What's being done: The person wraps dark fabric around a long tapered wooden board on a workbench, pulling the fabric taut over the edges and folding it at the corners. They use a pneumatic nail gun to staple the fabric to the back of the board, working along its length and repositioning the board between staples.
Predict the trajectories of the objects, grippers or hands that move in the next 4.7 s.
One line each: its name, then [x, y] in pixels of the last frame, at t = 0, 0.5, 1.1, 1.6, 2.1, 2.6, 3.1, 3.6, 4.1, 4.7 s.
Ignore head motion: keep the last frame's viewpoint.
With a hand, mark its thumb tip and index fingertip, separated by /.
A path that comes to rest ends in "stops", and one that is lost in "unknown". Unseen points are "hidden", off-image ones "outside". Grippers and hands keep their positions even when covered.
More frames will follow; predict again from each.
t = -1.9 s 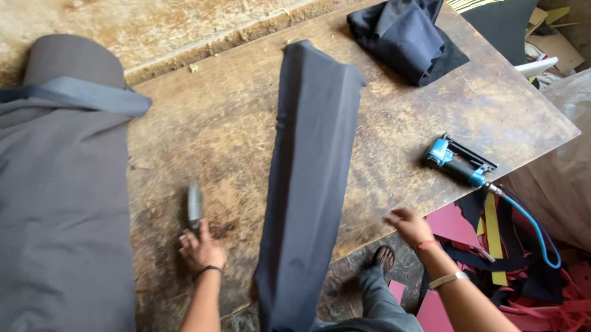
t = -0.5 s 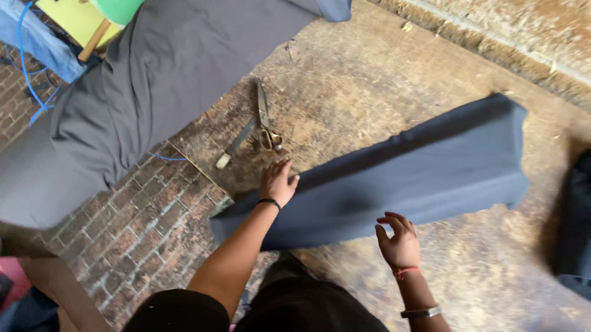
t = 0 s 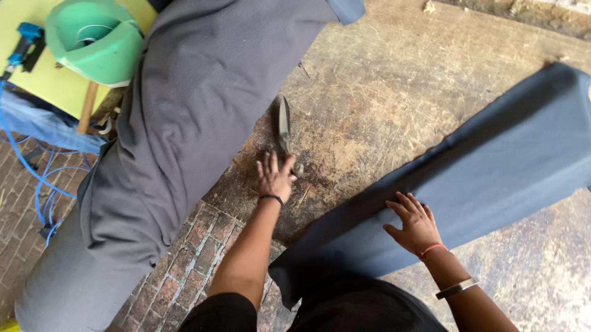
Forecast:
tapered wooden board: [443, 189] [446, 198] [521, 188] [446, 258] [457, 287] [472, 284] [437, 253] stops
long dark fabric piece: [443, 189] [446, 198] [523, 189] [479, 237] [495, 251] [516, 254] [504, 240] [513, 245] [511, 245] [505, 245]
brass-handled scissors: [285, 143] [266, 134] stops
left hand: [289, 179]/[293, 154] [391, 227]/[387, 195] [472, 233]/[442, 206] [394, 278]/[402, 272] [427, 287]/[440, 281] outside outside outside outside outside
right hand: [385, 226]/[387, 200] [413, 232]/[451, 215] [521, 237]/[506, 221] outside outside outside outside outside outside outside

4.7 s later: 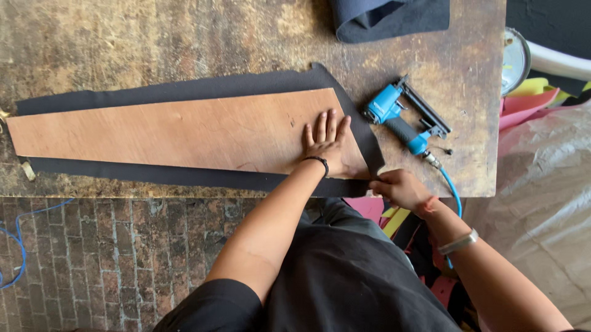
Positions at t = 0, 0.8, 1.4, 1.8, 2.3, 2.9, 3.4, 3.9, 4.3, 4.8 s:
long dark fabric piece: [194, 90] [188, 89] [184, 90] [181, 88] [174, 78] [174, 78] [174, 78] [174, 78] [189, 88] [179, 94]
blue pneumatic nail gun: [404, 117] [400, 108] [382, 182] [376, 178] [346, 156] [203, 141] [208, 119] [178, 132] stops
left hand: [357, 175]/[346, 114] [351, 164]/[344, 115] [345, 163]/[343, 117] [342, 159]/[342, 116] [220, 160]/[216, 148] [127, 180]/[125, 171] [37, 134]/[33, 126] [17, 110]/[18, 104] [70, 119]/[67, 116] [62, 121]/[58, 120]
right hand: [373, 185]/[380, 194] [388, 135]/[408, 117] [382, 200]/[389, 198] [374, 199]/[383, 198] [346, 170]/[355, 173] [215, 154]/[224, 143] [224, 143]/[212, 113] [47, 155]/[31, 124] [57, 156]/[37, 110] [60, 164]/[42, 116]

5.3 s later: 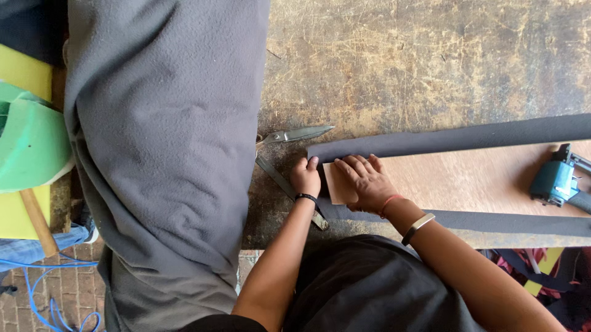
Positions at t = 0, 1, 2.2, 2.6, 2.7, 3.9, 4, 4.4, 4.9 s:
long dark fabric piece: [494, 135] [488, 136] [524, 123] [534, 122] [538, 121] [514, 126] [512, 124] [502, 119] [504, 120]
blue pneumatic nail gun: [563, 182] [563, 182] [555, 172] [499, 172] [417, 179] [481, 176] stops
left hand: [316, 157]/[312, 164] [315, 158]/[313, 167] [326, 173]/[320, 159] [333, 179]/[331, 163] [338, 184]/[332, 164] [318, 181]/[309, 178] [318, 179]/[308, 178] [310, 186]/[308, 192] [330, 200]/[325, 206]
right hand: [351, 211]/[339, 161] [350, 210]/[340, 160] [540, 197]/[576, 175] [475, 188]/[488, 182] [412, 192]/[419, 193] [467, 191]/[485, 160] [450, 188]/[468, 165] [338, 199]/[328, 176] [338, 197]/[333, 181]

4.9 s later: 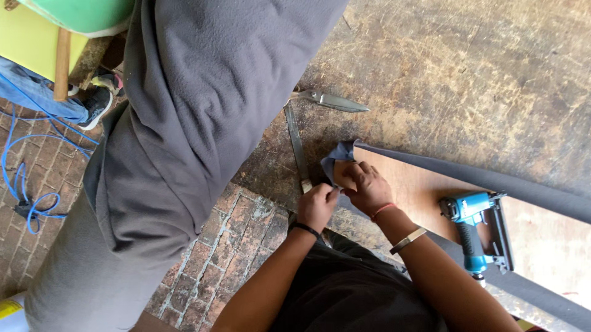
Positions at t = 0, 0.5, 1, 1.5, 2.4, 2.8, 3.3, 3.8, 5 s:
long dark fabric piece: [526, 191] [516, 190] [542, 190] [575, 205] [567, 204] [563, 206] [553, 202] [560, 208] [570, 211]
blue pneumatic nail gun: [477, 228] [477, 228] [477, 228] [508, 233] [419, 218] [499, 228] [498, 232] [498, 232] [411, 201]
left hand: [337, 190]/[329, 194] [316, 179]/[326, 176] [344, 170]/[361, 173] [373, 188]/[369, 187] [389, 203]/[380, 194] [367, 214]/[361, 204] [355, 158]/[371, 167] [369, 184]/[371, 176] [383, 181]/[381, 177]
right hand: [345, 191]/[347, 174] [335, 184]/[335, 177] [356, 183]/[357, 188] [473, 244]/[516, 230] [407, 229]/[423, 237] [472, 232]/[508, 220] [362, 180]/[372, 182] [375, 189]/[377, 193] [405, 213]/[418, 215]

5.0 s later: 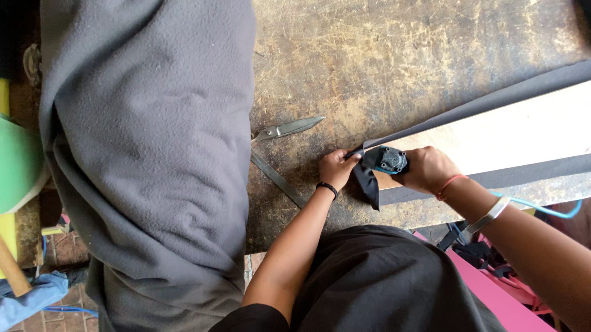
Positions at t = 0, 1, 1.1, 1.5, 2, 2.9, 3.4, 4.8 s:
tapered wooden board: [522, 134] [522, 134] [522, 134] [522, 134] [522, 134] [522, 134] [540, 164] outside
long dark fabric piece: [511, 95] [507, 96] [510, 94] [501, 96] [524, 94] [524, 100] [479, 105] [470, 106]
blue pneumatic nail gun: [392, 161] [470, 149] [470, 149] [470, 149] [470, 151] [397, 171] [504, 247] outside
left hand: [359, 156]/[354, 153] [352, 159]/[349, 155] [349, 160]/[348, 155] [349, 157]/[342, 161] [353, 160]/[348, 169] [359, 158]/[352, 168] [299, 162]/[294, 150] [564, 116]/[560, 96]
right hand: [393, 173]/[404, 168] [399, 170]/[396, 144] [372, 159]/[368, 142] [361, 165]/[360, 161] [445, 182]/[483, 137] [392, 184]/[399, 189] [474, 249]/[477, 253] outside

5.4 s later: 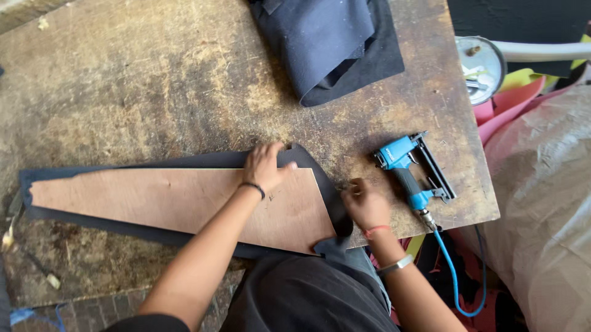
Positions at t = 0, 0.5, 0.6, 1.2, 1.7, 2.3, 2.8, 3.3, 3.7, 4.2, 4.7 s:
tapered wooden board: [194, 201] [190, 200] [190, 200] [190, 200] [190, 200] [186, 202] [183, 199] [172, 183] stops
long dark fabric piece: [194, 161] [190, 162] [190, 164] [195, 166] [189, 167] [186, 168] [179, 168] [167, 151] [167, 149] [174, 150] [171, 153]
blue pneumatic nail gun: [414, 170] [414, 170] [414, 170] [414, 170] [414, 170] [417, 164] [337, 200] [405, 167] [400, 178] stops
left hand: [296, 165]/[280, 141] [301, 166]/[301, 163] [302, 166]/[301, 163] [308, 165]/[310, 164] [318, 179]/[303, 173] [316, 180]/[315, 176] [317, 176]/[317, 173] [285, 127]/[287, 120] [318, 191]/[314, 155] [324, 210]/[320, 158] [312, 207]/[328, 171]
right hand: [348, 193]/[354, 181] [322, 181]/[326, 176] [321, 177]/[324, 176] [328, 182]/[328, 182] [299, 192]/[301, 186] [404, 180]/[429, 155] [350, 214]/[355, 202] [395, 181]/[417, 153] [332, 217]/[334, 213] [319, 222]/[316, 233] [319, 199]/[319, 208]

